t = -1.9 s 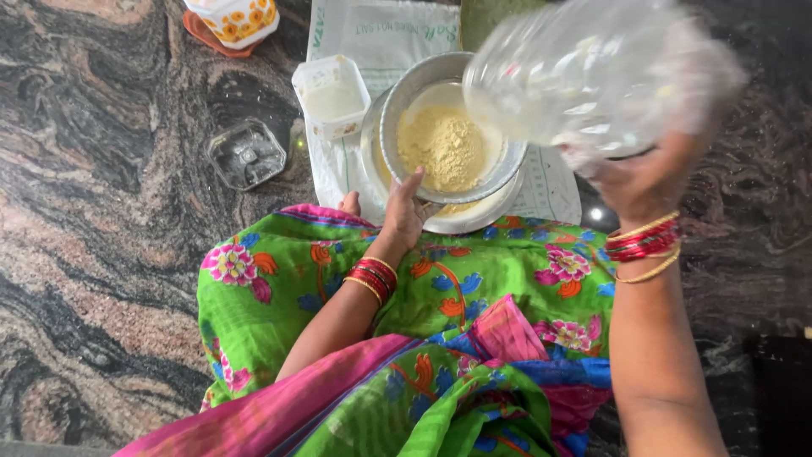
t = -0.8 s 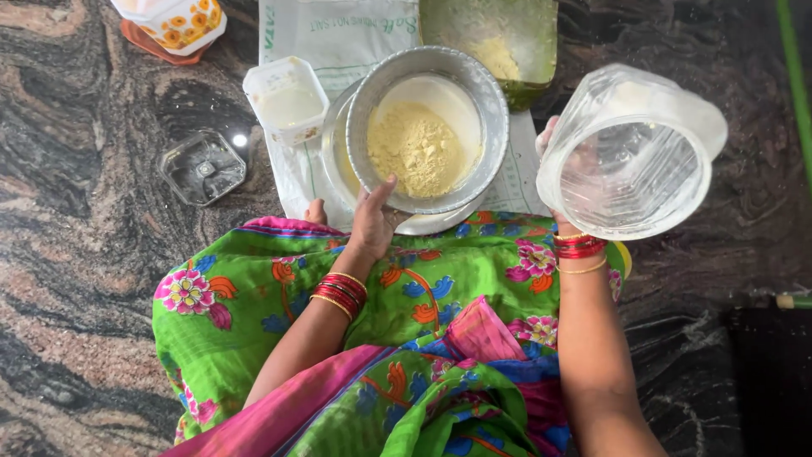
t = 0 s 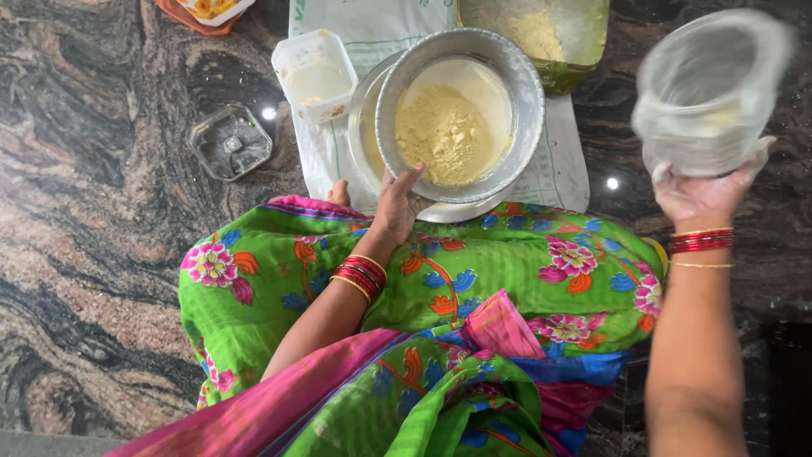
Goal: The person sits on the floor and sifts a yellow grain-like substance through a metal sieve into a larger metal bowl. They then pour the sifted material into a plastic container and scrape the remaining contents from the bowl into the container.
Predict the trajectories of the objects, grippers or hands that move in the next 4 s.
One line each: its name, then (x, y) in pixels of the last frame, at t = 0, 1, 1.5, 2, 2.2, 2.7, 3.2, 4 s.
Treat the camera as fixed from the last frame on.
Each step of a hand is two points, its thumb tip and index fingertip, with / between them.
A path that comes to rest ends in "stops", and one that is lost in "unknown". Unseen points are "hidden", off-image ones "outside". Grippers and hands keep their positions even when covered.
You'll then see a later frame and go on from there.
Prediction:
round metal sieve: (459, 116) (478, 135) (504, 122) (505, 103) (505, 105) (507, 102) (494, 97) (456, 116)
large clear plastic jar: (710, 95) (633, 173) stops
left hand: (418, 166)/(413, 152) (416, 175)/(419, 166) (366, 144)/(372, 131) (368, 151)/(381, 119) (331, 151)/(333, 131) (344, 148)/(356, 116) (346, 144)/(358, 117) (345, 148)/(374, 116)
right hand: (772, 146)/(709, 119) (558, 106)/(537, 89) (563, 135)/(546, 117) (560, 133)/(543, 115) (562, 133)/(551, 116) (555, 135)/(543, 116) (551, 136)/(541, 124) (529, 135)/(518, 125)

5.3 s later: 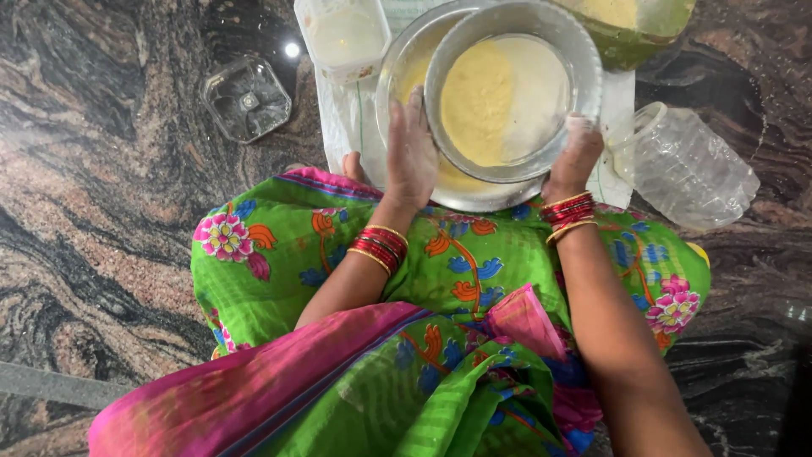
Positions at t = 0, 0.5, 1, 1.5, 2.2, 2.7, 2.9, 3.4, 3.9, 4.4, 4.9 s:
round metal sieve: (513, 91) (529, 90) (543, 87) (515, 91) (526, 84) (515, 85) (517, 82) (553, 77) (566, 72) (531, 87) (529, 92)
left hand: (393, 108)/(423, 90) (398, 110)/(434, 87) (399, 112)/(417, 90) (406, 108)/(428, 85) (387, 109)/(418, 90) (377, 104)/(421, 82) (371, 103)/(420, 81) (378, 104)/(427, 85) (322, 95)/(366, 60) (276, 89)/(330, 46) (344, 97)/(376, 117)
right hand: (591, 124)/(579, 118) (596, 123)/(581, 120) (587, 126)/(572, 124) (585, 124)/(575, 118) (580, 117)/(569, 109) (582, 117)/(570, 115) (583, 116)/(573, 112) (592, 112)/(583, 109) (608, 118)/(598, 109) (596, 116)/(585, 109) (589, 122)/(578, 116)

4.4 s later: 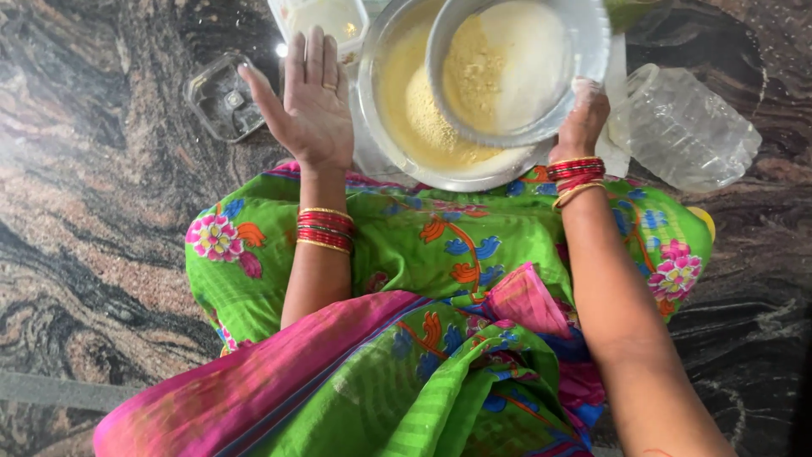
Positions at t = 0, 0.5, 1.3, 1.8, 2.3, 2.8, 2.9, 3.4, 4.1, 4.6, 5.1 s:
round metal sieve: (518, 58) (517, 64) (519, 61) (523, 60) (492, 71) (489, 66) (499, 69) (496, 65) (465, 43) (486, 57) (473, 50)
left hand: (248, 86)/(302, 36) (322, 88)/(361, 106) (346, 81)/(380, 71) (413, 93)/(411, 91) (442, 109)/(436, 117) (436, 107)/(433, 108) (440, 113)/(436, 102) (436, 110)/(435, 96) (410, 95)/(411, 89) (414, 95)/(422, 98) (396, 89)/(414, 97)
right hand: (589, 83)/(577, 76) (581, 90)/(570, 84) (591, 81)/(578, 79) (587, 86)/(575, 86) (504, 89)/(499, 57) (469, 92)/(472, 71) (455, 101)/(450, 59) (460, 111)/(452, 92) (501, 118)/(489, 96) (467, 88)/(465, 50) (482, 97)/(480, 66)

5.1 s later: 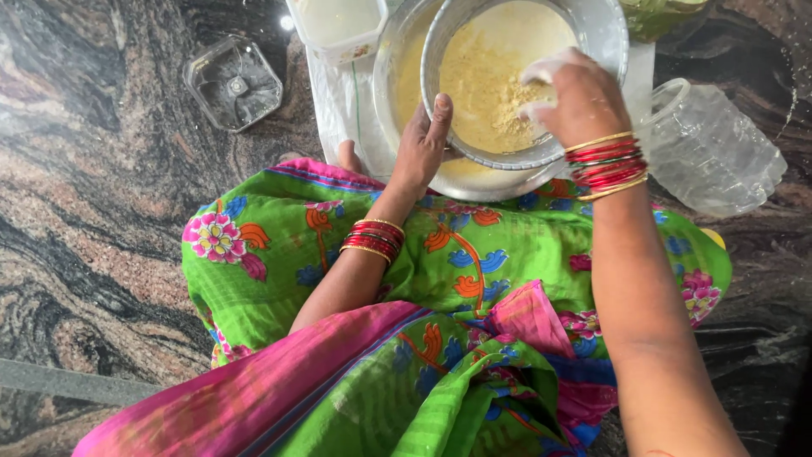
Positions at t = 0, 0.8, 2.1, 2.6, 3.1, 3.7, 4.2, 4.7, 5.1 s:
round metal sieve: (524, 66) (545, 89) (519, 69) (532, 76) (516, 66) (514, 65) (523, 71) (510, 68) (526, 71)
left hand: (442, 99)/(454, 107) (462, 108)/(466, 122) (434, 99)/(446, 97) (449, 103)/(460, 106) (436, 96)/(450, 110) (445, 98)/(456, 105) (449, 103)/(459, 116) (447, 101)/(453, 113) (444, 102)/(460, 111)
right hand: (527, 114)/(530, 83) (485, 85)/(492, 49) (501, 132)/(494, 122) (495, 78)/(497, 48) (548, 120)/(541, 83) (500, 115)/(482, 101) (487, 133)/(477, 131) (500, 127)/(492, 107) (485, 125)/(469, 114)

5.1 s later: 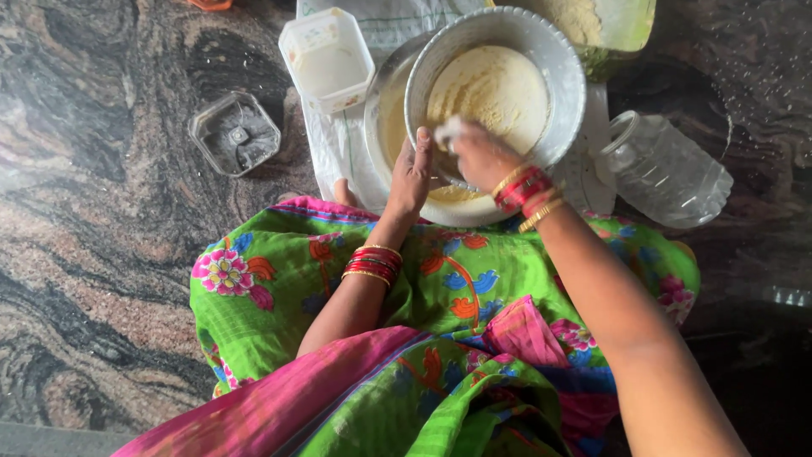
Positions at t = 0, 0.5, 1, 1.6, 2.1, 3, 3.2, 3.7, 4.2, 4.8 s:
round metal sieve: (496, 99) (493, 105) (505, 96) (498, 108) (498, 110) (486, 115) (492, 105) (503, 97) (498, 105) (521, 91)
left hand: (421, 131)/(438, 138) (421, 126)/(428, 137) (394, 128)/(399, 117) (380, 126)/(395, 103) (379, 123)/(408, 95) (392, 121)/(396, 89) (388, 121)/(401, 92) (369, 121)/(382, 89) (366, 122)/(388, 93) (359, 119)/(373, 90)
right hand: (463, 150)/(447, 141) (488, 150)/(469, 146) (579, 117)/(572, 113) (562, 135)/(562, 131) (562, 138)/(564, 136) (557, 136)/(558, 130) (558, 135)/(559, 130) (564, 136)/(562, 133) (563, 134)/(563, 129) (580, 135)/(584, 132)

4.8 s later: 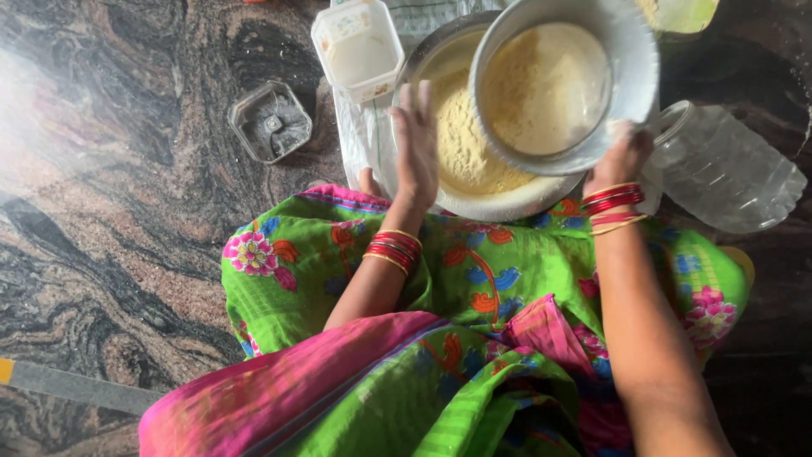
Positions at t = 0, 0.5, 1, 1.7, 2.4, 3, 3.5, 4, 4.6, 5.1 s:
round metal sieve: (563, 81) (533, 98) (551, 89) outside (522, 105) (523, 99) (514, 98) (524, 98) (520, 91) (563, 75)
left hand: (394, 113)/(409, 84) (418, 116)/(437, 86) (415, 110)/(448, 80) (377, 115)/(406, 79) (440, 114)/(458, 122) (433, 112)/(452, 130) (431, 112)/(448, 125) (438, 115)/(455, 120) (433, 113)/(452, 129) (447, 115)/(430, 93)
right hand: (627, 127)/(632, 123) (609, 120)/(613, 114) (616, 115)/(628, 109) (760, 41)/(774, 22) (589, 111)/(603, 65) (519, 161)/(494, 127) (545, 165)/(538, 162) (482, 106)/(480, 73) (499, 129)/(480, 117) (642, 92)/(644, 72)

